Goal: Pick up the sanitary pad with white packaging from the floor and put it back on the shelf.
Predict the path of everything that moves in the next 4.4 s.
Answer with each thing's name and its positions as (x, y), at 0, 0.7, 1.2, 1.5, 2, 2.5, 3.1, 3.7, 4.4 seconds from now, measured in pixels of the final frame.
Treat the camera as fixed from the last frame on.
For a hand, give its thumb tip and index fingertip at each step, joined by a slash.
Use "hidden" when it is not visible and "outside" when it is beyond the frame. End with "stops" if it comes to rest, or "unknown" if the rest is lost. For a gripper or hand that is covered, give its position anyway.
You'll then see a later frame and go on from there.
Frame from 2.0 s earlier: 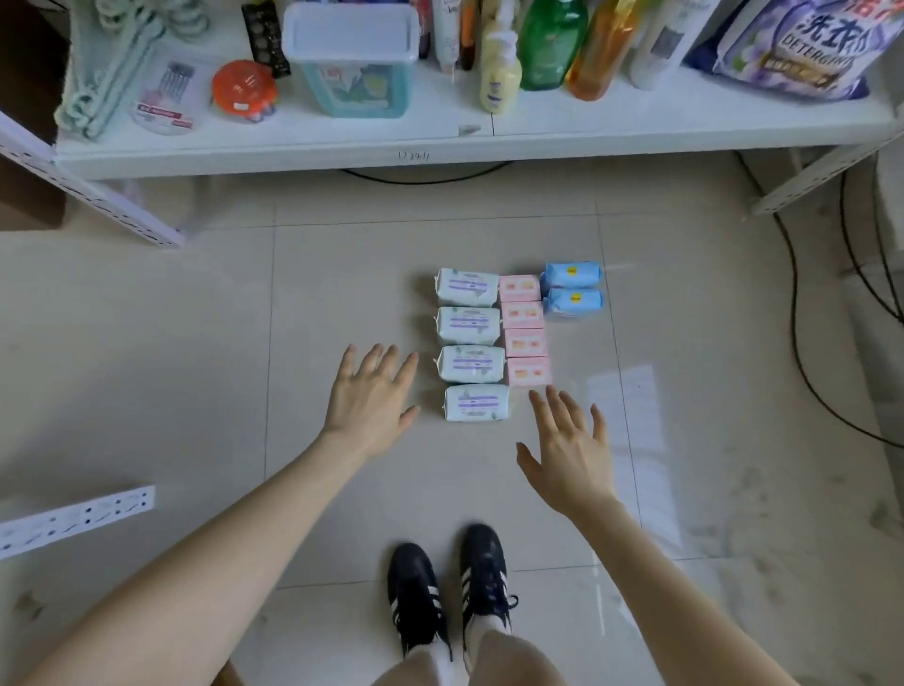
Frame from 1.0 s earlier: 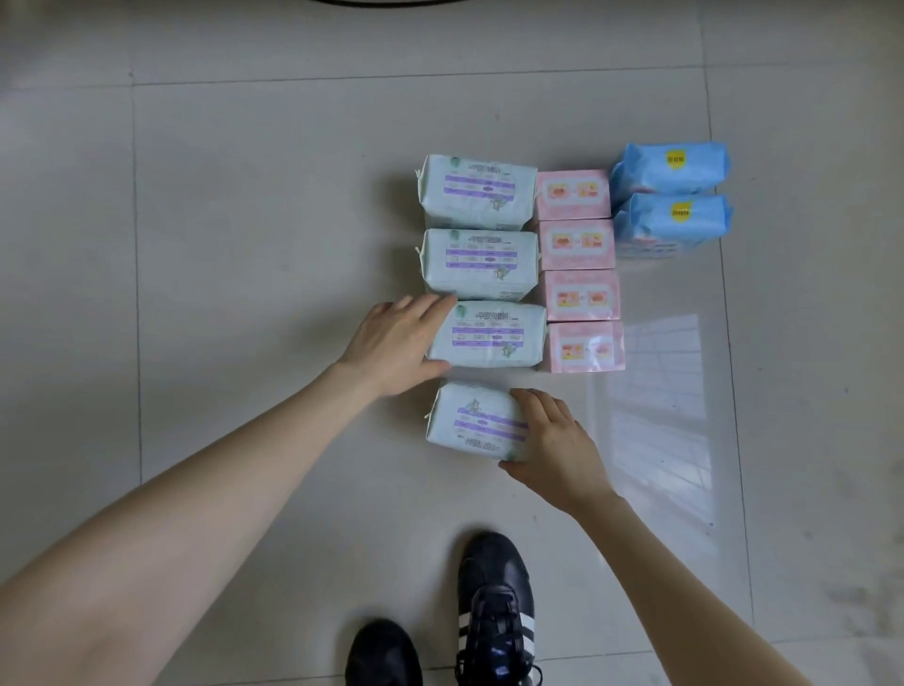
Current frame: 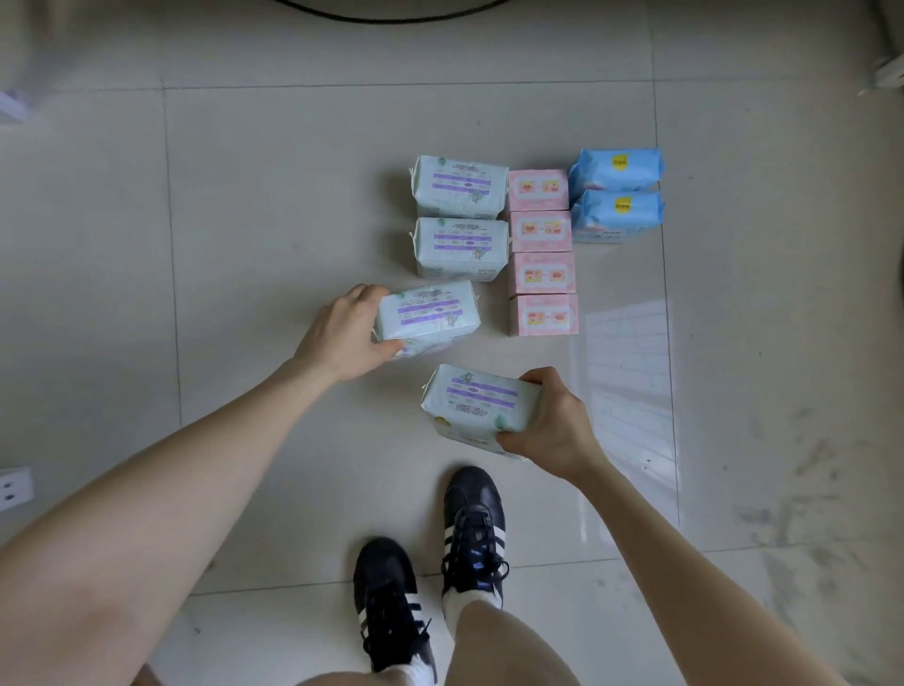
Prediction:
white and purple sanitary pad pack: (482, 407) (472, 432) hidden hidden hidden hidden hidden hidden hidden
white and purple sanitary pad pack: (428, 317) outside hidden hidden hidden hidden hidden hidden hidden
left hand: (399, 343)/(385, 300) outside unknown
right hand: (498, 435)/(521, 385) (598, 504)/(650, 297) unknown

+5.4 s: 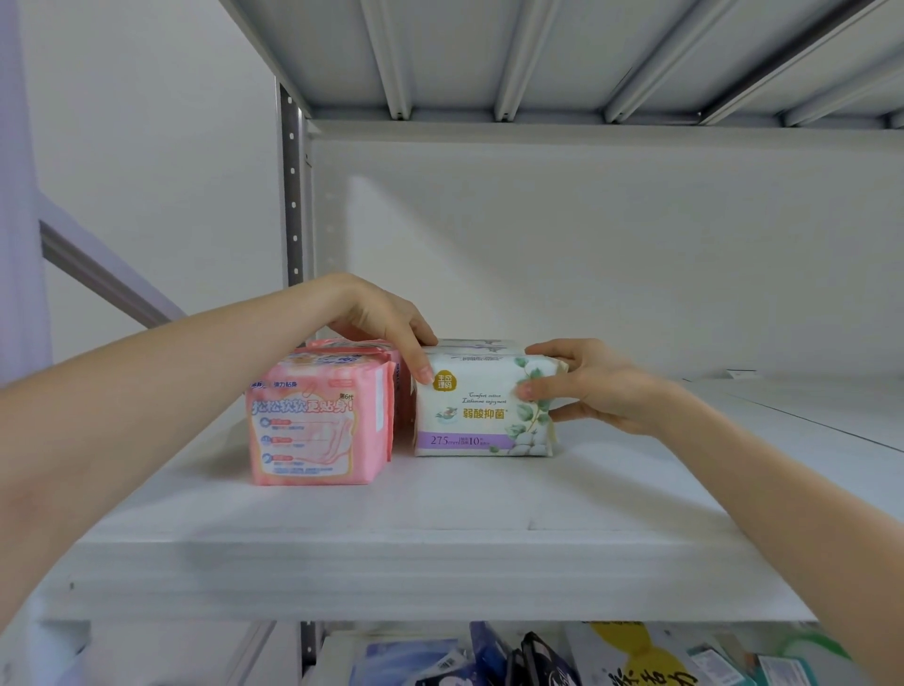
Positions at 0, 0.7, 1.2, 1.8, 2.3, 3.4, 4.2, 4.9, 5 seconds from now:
left hand: (424, 387)/(435, 374) (448, 384)/(427, 313) (469, 475)/(448, 376) outside unknown
right hand: (519, 397)/(522, 357) (521, 395)/(553, 329) (605, 473)/(625, 389) outside unknown

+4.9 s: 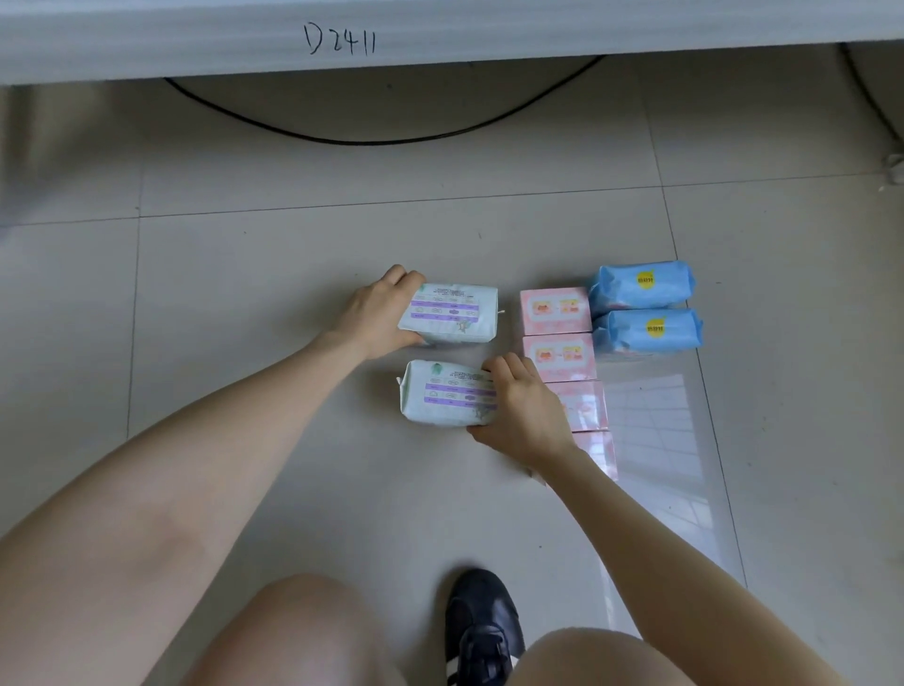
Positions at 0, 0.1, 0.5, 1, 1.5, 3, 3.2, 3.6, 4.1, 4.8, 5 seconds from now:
white and purple sanitary pad pack: (452, 395) (454, 403) (457, 457) hidden hidden hidden hidden hidden hidden hidden hidden
white and purple sanitary pad pack: (449, 313) (437, 316) (394, 323) hidden hidden hidden hidden hidden hidden hidden hidden
left hand: (430, 339)/(420, 284) (419, 344)/(403, 288) (359, 363)/(336, 288) unknown
right hand: (474, 423)/(489, 377) (476, 435)/(491, 385) (503, 505)/(514, 422) unknown

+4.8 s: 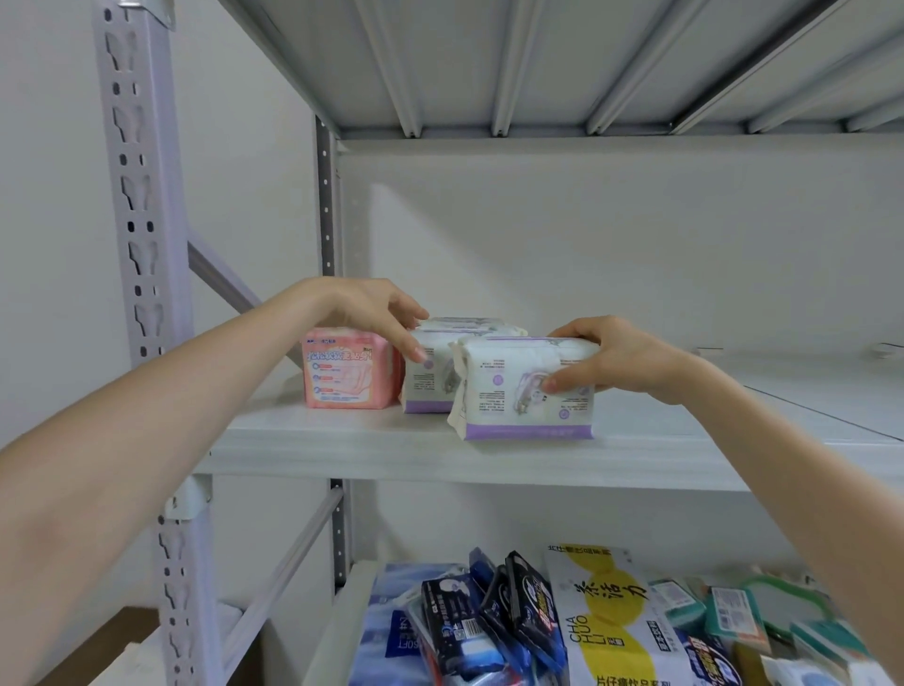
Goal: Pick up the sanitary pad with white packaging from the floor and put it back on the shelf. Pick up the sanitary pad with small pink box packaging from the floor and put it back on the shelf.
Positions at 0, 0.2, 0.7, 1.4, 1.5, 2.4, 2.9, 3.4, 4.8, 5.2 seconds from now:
white and purple sanitary pad pack: (525, 389) (514, 389) (470, 387) (461, 377) stops
white and purple sanitary pad pack: (449, 369) (462, 330) stops
left hand: (422, 364)/(427, 320) (428, 370)/(426, 316) (430, 408)/(424, 334) (424, 392)/(420, 327) (425, 392)/(421, 329) (418, 459)/(393, 376) outside/(447, 677) outside outside outside
right hand: (544, 389)/(544, 350) (533, 388)/(539, 346) (494, 388)/(512, 338) (484, 381)/(503, 334) (484, 380)/(503, 333) (534, 442)/(551, 386) outside outside outside outside

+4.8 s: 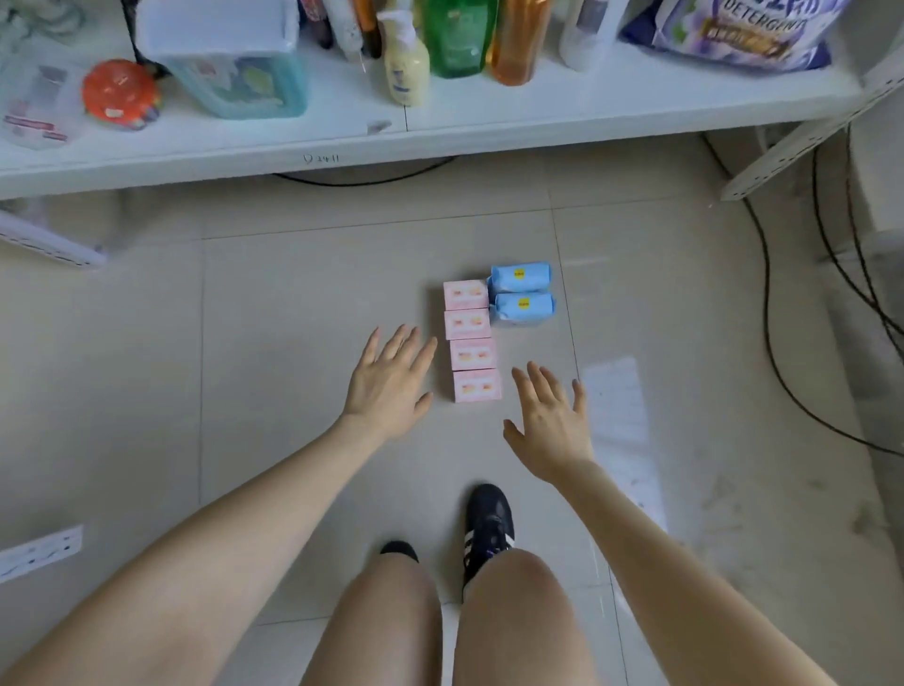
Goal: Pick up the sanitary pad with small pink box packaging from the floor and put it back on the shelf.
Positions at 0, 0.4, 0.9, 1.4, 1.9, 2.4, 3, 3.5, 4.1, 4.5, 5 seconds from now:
small pink sanitary pad box: (477, 385) (477, 385) (477, 393) (488, 409) (494, 413) (508, 411) (576, 363) hidden hidden hidden hidden
small pink sanitary pad box: (473, 354) (473, 354) (473, 355) (476, 367) (469, 369) (457, 374) (461, 307) hidden hidden hidden hidden
left hand: (428, 387)/(429, 332) (440, 370)/(443, 332) (453, 371)/(458, 337) (454, 388)/(457, 355) (448, 383)/(449, 356) (431, 395)/(433, 358) (405, 348)/(416, 283) unknown
right hand: (505, 415)/(519, 364) (483, 405)/(490, 363) (494, 413)/(495, 388) (505, 422)/(499, 395) (516, 422)/(507, 396) (532, 426)/(524, 392) (634, 386)/(606, 322) unknown

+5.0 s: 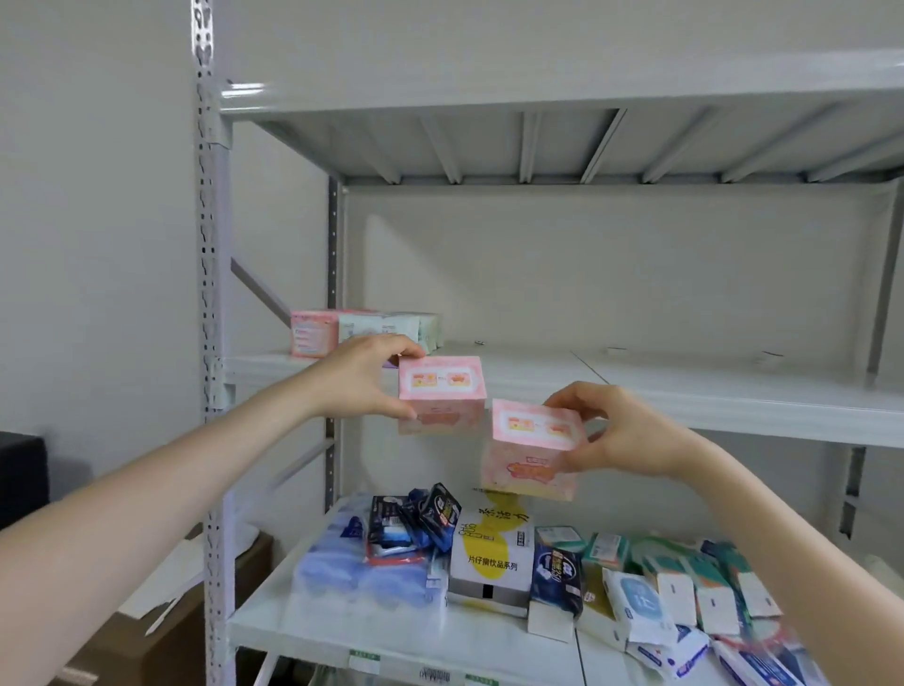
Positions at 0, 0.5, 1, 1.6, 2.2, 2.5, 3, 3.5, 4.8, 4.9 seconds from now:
small pink sanitary pad box: (533, 448) (508, 357) (487, 334) (491, 333) (485, 349) (484, 352) (466, 350) (460, 349) (452, 345) (452, 345)
small pink sanitary pad box: (442, 392) (443, 310) (450, 302) (458, 321) (455, 338) (459, 342) (456, 326) (456, 326) hidden hidden
left hand: (415, 416)/(424, 358) (425, 319)/(430, 284) (435, 301)/(442, 278) (448, 317)/(454, 303) (447, 330)/(456, 319) (446, 335)/(456, 328) (445, 332)/(449, 333) (438, 332)/(448, 330) (443, 356)/(444, 332) (439, 374)/(442, 342)
right hand: (554, 464)/(543, 408) (523, 365)/(517, 331) (498, 340)/(495, 314) (499, 334)/(496, 316) (493, 346)/(490, 332) (490, 345)/(492, 330) (470, 343)/(483, 327) (464, 344)/(476, 332) (492, 360)/(505, 334) (490, 376)/(504, 348)

